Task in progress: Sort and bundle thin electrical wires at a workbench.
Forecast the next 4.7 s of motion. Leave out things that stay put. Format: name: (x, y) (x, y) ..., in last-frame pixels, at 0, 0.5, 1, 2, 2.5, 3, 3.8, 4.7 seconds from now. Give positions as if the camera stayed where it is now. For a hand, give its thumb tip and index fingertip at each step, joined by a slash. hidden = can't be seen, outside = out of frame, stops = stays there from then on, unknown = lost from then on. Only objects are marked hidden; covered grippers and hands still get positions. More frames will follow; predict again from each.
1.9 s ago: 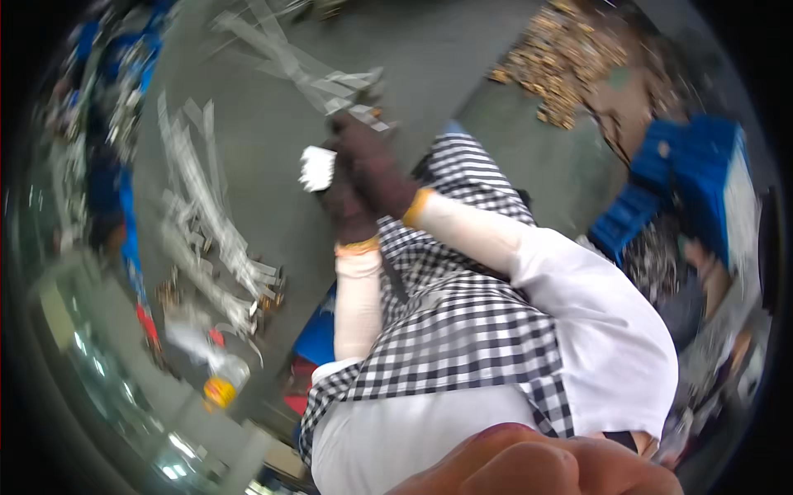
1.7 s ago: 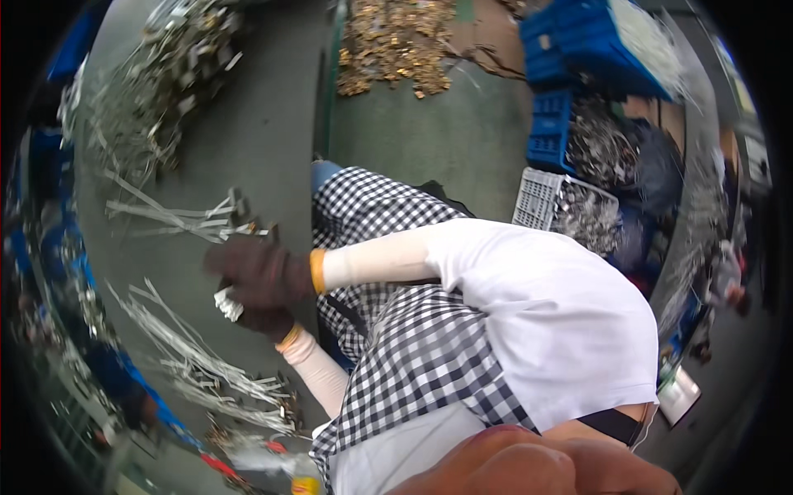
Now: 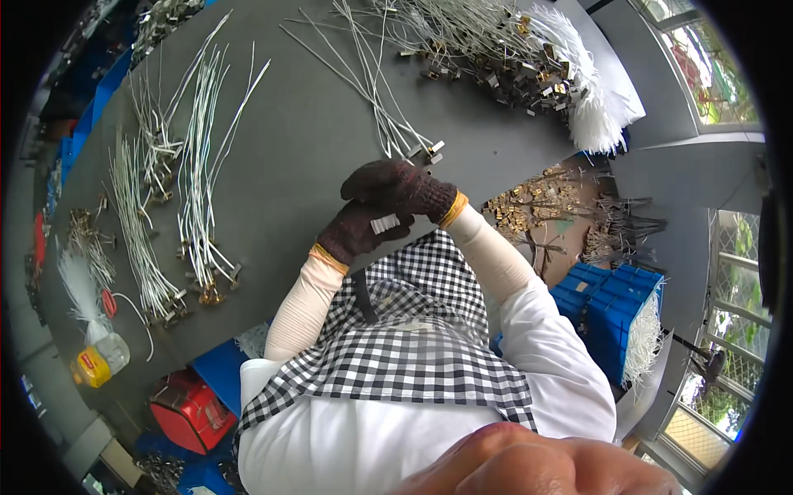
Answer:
bunch of short white sleeves: (384, 222) (371, 157) (436, 135) (396, 96) (383, 98) (387, 104) (407, 161) (370, 149)
thin wire with metal terminal: hidden hidden (451, 123) (455, 211) (455, 215) (454, 217) (406, 114) hidden
left hand: (402, 232)/(410, 202) (384, 165)/(395, 166) (457, 151)/(453, 150) (419, 107)/(417, 101) (398, 98)/(404, 98) (398, 110)/(407, 108) (420, 194)/(435, 167) (391, 155)/(398, 153)
right hand: (363, 196)/(349, 187) (438, 81)/(444, 74) (481, 169)/(473, 173) (496, 334)/(492, 336) (502, 333)/(497, 336) (501, 327)/(496, 329) (444, 184)/(440, 165) (466, 122)/(466, 106)

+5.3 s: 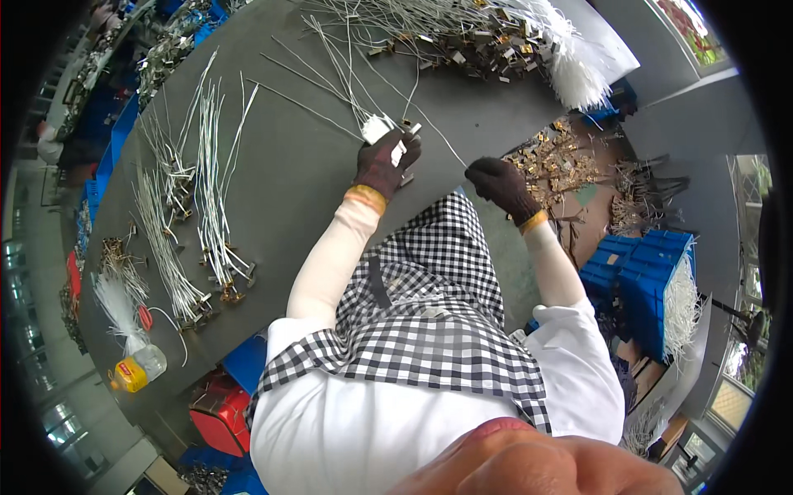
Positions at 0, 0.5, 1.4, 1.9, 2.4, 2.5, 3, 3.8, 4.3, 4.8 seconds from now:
bunch of short white sleeves: (380, 134) (365, 106) (313, 100) (352, 127) (367, 154) (349, 151) (375, 156) (379, 165) (409, 159) (370, 94)
thin wire with metal terminal: (415, 109) (458, 189) (430, 204) (413, 167) (358, 112) (360, 116) hidden hidden hidden hidden
thin wire with metal terminal: hidden hidden hidden hidden hidden hidden hidden hidden (447, 115) (465, 189)
left hand: (406, 138)/(403, 134) (398, 121)/(392, 109) (326, 91)/(334, 88) (363, 126)/(379, 124) (381, 184)/(390, 155) (372, 177)/(376, 156) (394, 161)/(396, 165) (397, 174)/(397, 163) (428, 166)/(431, 167) (395, 99)/(396, 92)
right hand: (471, 173)/(469, 173) (508, 298)/(506, 298) (510, 314)/(506, 315) (483, 268)/(478, 266) (398, 173)/(398, 147) (402, 158)/(404, 138) (448, 99)/(438, 96) (462, 85)/(448, 83) (494, 222)/(494, 219) (521, 305)/(517, 307)

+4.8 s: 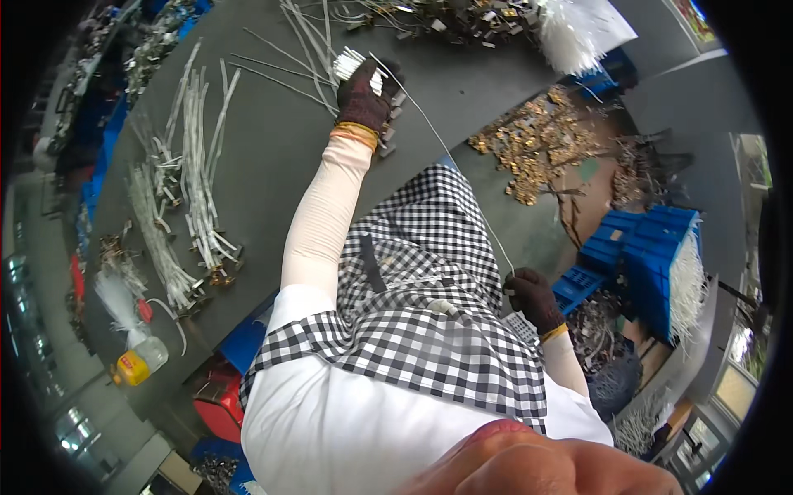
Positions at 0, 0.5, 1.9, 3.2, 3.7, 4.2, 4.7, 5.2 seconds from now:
bunch of short white sleeves: (353, 67) (322, 56) (360, 114) (392, 106) (393, 76) (341, 64) (323, 67) (321, 63)
thin wire with metal terminal: (451, 158) (440, 157) (365, 89) hidden hidden hidden hidden hidden
thin wire with metal terminal: hidden hidden hidden (414, 54) (472, 168) (451, 159) (444, 153) (443, 154)
left hand: (378, 71)/(379, 64) (337, 50)/(342, 47) (385, 131)/(387, 119) (423, 138)/(420, 120) (435, 88)/(428, 77) (354, 57)/(360, 55) (339, 60)/(345, 57) (338, 58)/(344, 56)
right hand: (513, 281)/(509, 283) (513, 286)/(511, 288) (402, 169)/(401, 143) (466, 140)/(461, 138) (517, 313)/(514, 303) (516, 308)/(513, 302) (523, 276)/(520, 278) (516, 292)/(513, 284)

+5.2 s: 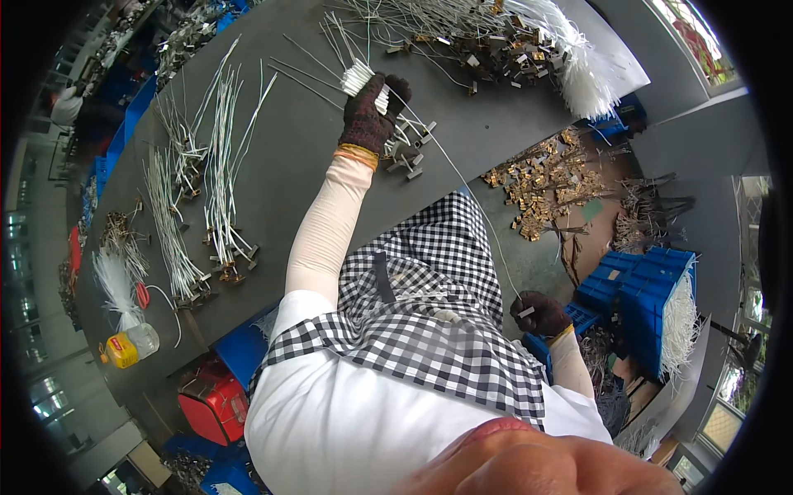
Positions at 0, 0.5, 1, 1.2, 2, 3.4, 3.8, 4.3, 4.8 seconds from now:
bunch of short white sleeves: (361, 82) (415, 155) (395, 137) (404, 137) (404, 102) (348, 70) (404, 132) (372, 141) (376, 115)
thin wire with metal terminal: (466, 183) (412, 115) (388, 110) (392, 100) hidden hidden hidden hidden hidden
thin wire with metal terminal: hidden hidden hidden hidden (445, 124) (425, 142) (398, 107) (394, 114) (384, 99)
left hand: (377, 80)/(382, 78) (432, 188)/(443, 163) (424, 155)/(422, 142) (417, 155)/(415, 145) (431, 107)/(432, 101) (367, 67)/(372, 65) (418, 133)/(431, 132) (397, 156)/(407, 146) (394, 122)/(395, 120)
right hand: (520, 319)/(518, 311) (454, 196)/(440, 191) (443, 184)/(435, 170) (433, 161)/(430, 145) (509, 226)/(503, 221) (468, 243)/(461, 236) (436, 199)/(430, 202) (426, 188)/(425, 157) (415, 175)/(416, 163)

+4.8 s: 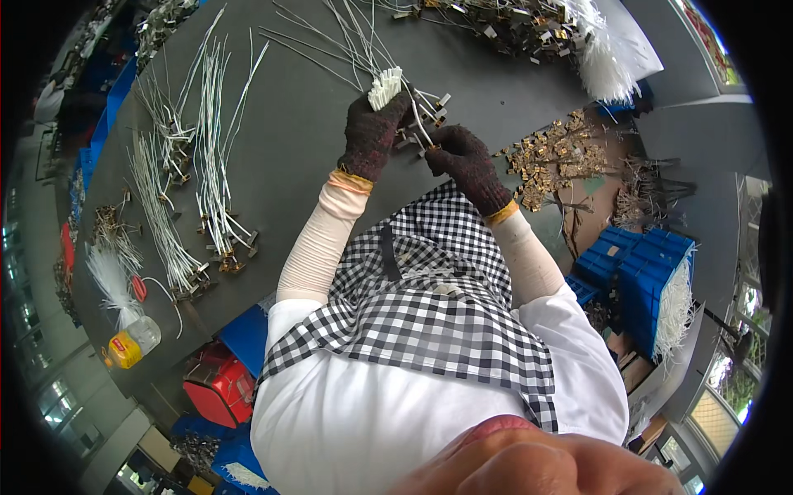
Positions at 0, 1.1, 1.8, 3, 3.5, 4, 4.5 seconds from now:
bunch of short white sleeves: (387, 89) (393, 80) (399, 39) (359, 38) (418, 118) (393, 121) (390, 93)
thin wire with metal terminal: hidden (422, 41) (475, 160) (461, 161) (410, 73) (395, 83) (391, 64)
left hand: (407, 98)/(407, 94) (419, 84)/(421, 85) (430, 52)/(433, 43) (375, 34)/(386, 33) (438, 127)/(456, 123) (437, 146)/(444, 125) (412, 115)/(417, 99)
right hand: (429, 155)/(429, 141) (466, 112)/(467, 116) (520, 290)/(517, 292) (521, 285)/(515, 284) (467, 202)/(461, 184) (446, 176)/(440, 159) (435, 156)/(425, 157)

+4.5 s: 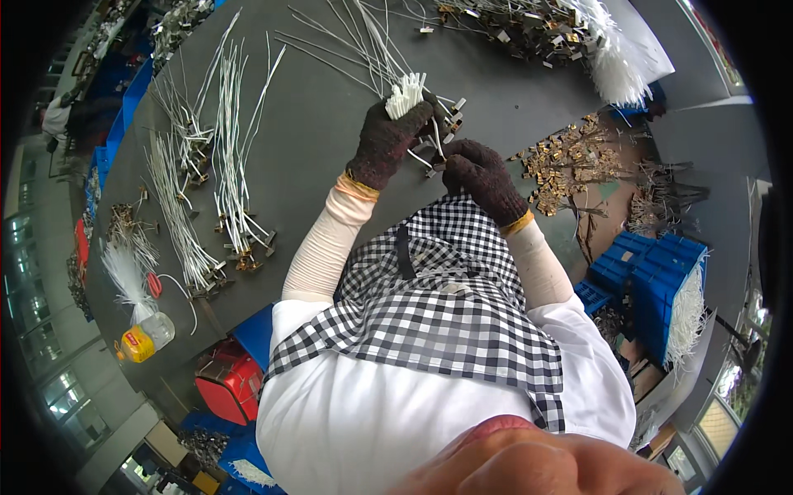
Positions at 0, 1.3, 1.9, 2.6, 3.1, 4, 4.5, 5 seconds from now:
bunch of short white sleeves: (406, 97) (417, 75) (434, 96) (370, 50) (430, 124) (349, 107) (420, 78) (427, 65)
thin wire with metal terminal: hidden (437, 45) (459, 119) (471, 164) (422, 93) hidden hidden hidden
thin wire with metal terminal: hidden hidden hidden hidden hidden (395, 13) (444, 51) (465, 112)
left hand: (427, 117)/(433, 103) (440, 83)/(441, 89) (462, 118)/(471, 113) (392, 55)/(395, 45) (455, 141)/(459, 133) (368, 108)/(373, 114) (452, 94)/(449, 88) (464, 89)/(465, 77)
right hand: (450, 158)/(440, 159) (500, 103)/(490, 105) (519, 233)/(512, 225) (535, 285)/(531, 282) (488, 187)/(480, 171) (439, 28)/(435, 18) (493, 117)/(482, 119) (511, 216)/(510, 215)

